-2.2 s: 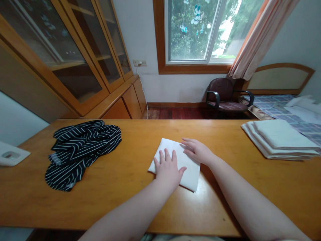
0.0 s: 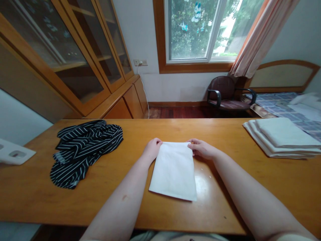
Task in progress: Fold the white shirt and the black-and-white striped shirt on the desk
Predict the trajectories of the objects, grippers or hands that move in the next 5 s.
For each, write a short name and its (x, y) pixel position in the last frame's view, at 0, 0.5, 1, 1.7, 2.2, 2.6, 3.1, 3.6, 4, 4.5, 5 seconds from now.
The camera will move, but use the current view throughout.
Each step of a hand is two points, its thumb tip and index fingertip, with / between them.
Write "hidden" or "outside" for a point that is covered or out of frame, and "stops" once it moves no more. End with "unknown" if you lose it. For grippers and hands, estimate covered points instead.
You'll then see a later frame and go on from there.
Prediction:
folded white shirt: (174, 169) (178, 167) (179, 165) (179, 165) (179, 165) (180, 170) (182, 172) (181, 170) (180, 170) (181, 170) (183, 162)
left hand: (161, 142)/(162, 144) (161, 142)/(161, 143) (173, 149)/(171, 140) (181, 158)/(175, 143) (188, 183)/(194, 168) (196, 213)/(208, 194) (176, 159)/(174, 147) (175, 160)/(171, 145) (174, 158)/(171, 145) (174, 158)/(171, 145) (175, 150)/(173, 139)
right hand: (188, 145)/(187, 145) (187, 145)/(191, 142) (186, 144)/(183, 136) (180, 152)/(181, 140) (182, 146)/(179, 141) (182, 147)/(178, 144) (182, 148)/(178, 143) (173, 161)/(175, 144) (176, 161)/(183, 143) (190, 188)/(191, 162) (174, 206)/(163, 180)

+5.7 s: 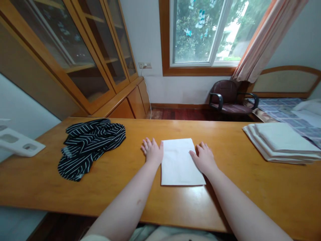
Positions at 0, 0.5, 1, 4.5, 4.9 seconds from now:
folded white shirt: (181, 161) (181, 158) (180, 158) hidden (289, 133)
left hand: (161, 142)/(153, 139) (167, 144)/(166, 140) (163, 147)/(173, 147) (161, 141)/(165, 139) (162, 141)/(165, 139)
right hand: (191, 150)/(196, 145) (191, 150)/(189, 145) (191, 151)/(185, 151) unknown

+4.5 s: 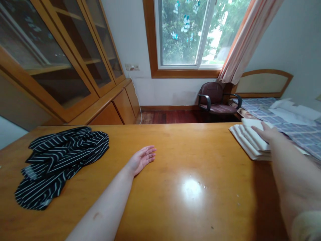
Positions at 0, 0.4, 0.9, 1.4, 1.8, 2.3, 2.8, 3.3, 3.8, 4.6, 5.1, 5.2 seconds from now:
black-and-white striped shirt: (59, 159) (59, 159) (59, 159) (57, 162) (74, 160) (135, 155) (154, 158) (158, 163) (157, 162) (156, 167) (162, 182) (163, 183)
left hand: (149, 149)/(153, 147) (149, 150)/(153, 147) (133, 145)/(134, 141) (108, 146)/(98, 142) (117, 151)/(118, 148) (168, 169)/(171, 159) (159, 163)/(158, 149) (141, 158)/(141, 156) (132, 152)/(131, 153) unknown

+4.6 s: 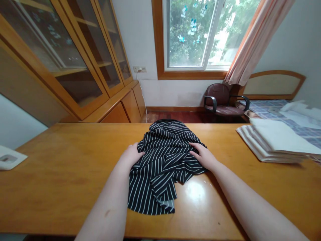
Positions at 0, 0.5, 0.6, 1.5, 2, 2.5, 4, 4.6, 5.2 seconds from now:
black-and-white striped shirt: (165, 162) (172, 175) (173, 176) (176, 179) (185, 179) (185, 175) (176, 165) (170, 167) (171, 171)
right hand: (192, 151)/(189, 143) (185, 160)/(180, 156) (182, 159)/(181, 158) (187, 153)/(185, 155) (198, 147)/(194, 148) (204, 142)/(200, 144) (201, 140)/(197, 141) (212, 138)/(211, 138) (192, 151)/(189, 143)

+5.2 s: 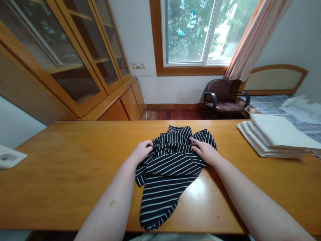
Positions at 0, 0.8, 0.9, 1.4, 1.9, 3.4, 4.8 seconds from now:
black-and-white striped shirt: (171, 167) (176, 175) (176, 174) (176, 174) (176, 173) (176, 165) (174, 164)
left hand: (153, 147)/(155, 149) (155, 147)/(161, 145) (153, 145)/(159, 144) (161, 148)/(160, 146) (158, 150)/(156, 140) (148, 146)/(142, 147) (153, 145)/(153, 137)
right hand: (192, 147)/(189, 140) (199, 143)/(192, 139) (199, 144)/(191, 140) (191, 148)/(187, 143) (189, 150)/(188, 145) (192, 149)/(193, 139) (192, 149)/(193, 139)

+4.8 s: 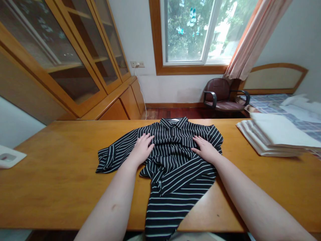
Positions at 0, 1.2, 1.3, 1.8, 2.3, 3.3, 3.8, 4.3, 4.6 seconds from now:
black-and-white striped shirt: (174, 163) (169, 157) (170, 157) (169, 157) (170, 156) (172, 157) (173, 155) (175, 155) (174, 151)
right hand: (192, 148)/(192, 138) (210, 138)/(210, 141) (212, 139)/(213, 145) (195, 155)/(196, 154) (222, 134)/(223, 134) (196, 147)/(197, 143) (193, 150)/(198, 138) (196, 148)/(199, 148) (196, 149)/(197, 140)

